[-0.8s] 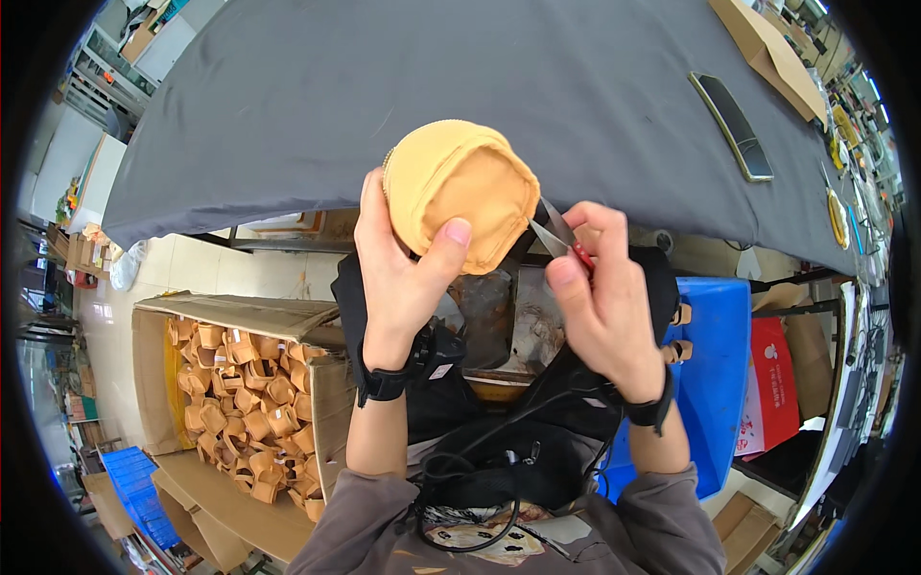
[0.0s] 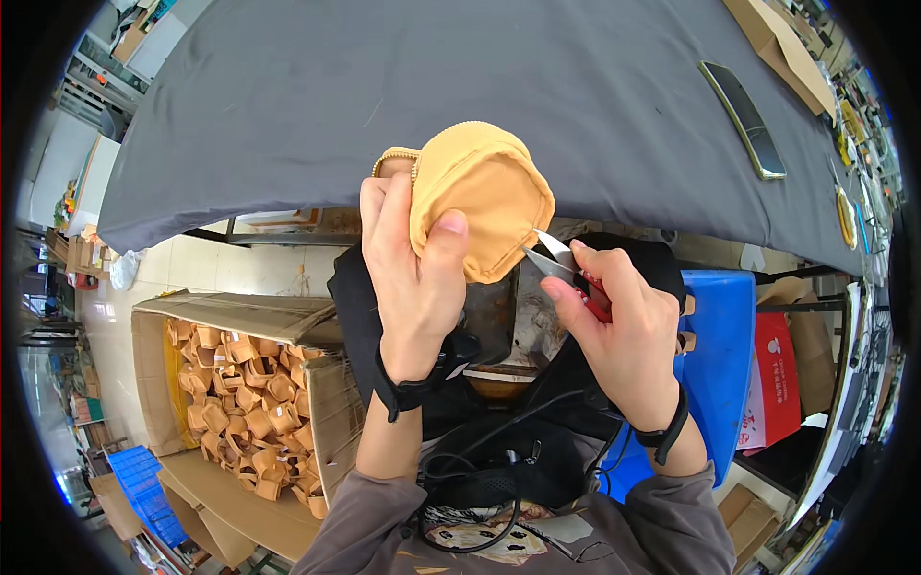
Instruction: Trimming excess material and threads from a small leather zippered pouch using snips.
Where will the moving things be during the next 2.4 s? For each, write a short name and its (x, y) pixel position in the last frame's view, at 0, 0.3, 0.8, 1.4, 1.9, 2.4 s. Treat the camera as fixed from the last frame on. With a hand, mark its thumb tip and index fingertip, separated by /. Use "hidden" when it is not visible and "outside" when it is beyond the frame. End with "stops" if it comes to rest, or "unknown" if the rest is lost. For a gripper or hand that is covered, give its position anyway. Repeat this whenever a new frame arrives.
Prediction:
yellow zippered pouch: (479, 200) (476, 200) (479, 200) (480, 200) (467, 240) (498, 278)
red-handled thread snips: (578, 279) (577, 278) (577, 272) (585, 264) (605, 281) (614, 263)
left hand: (463, 208)/(430, 169) (448, 201)/(422, 167) (453, 205)/(426, 176) (456, 210)/(427, 173) (445, 253)/(418, 203) (477, 291)/(446, 241)
right hand: (544, 286)/(577, 258) (541, 283)/(571, 255) (541, 275)/(571, 253) (549, 270)/(578, 248) (537, 279)/(564, 237) (546, 299)/(560, 231)

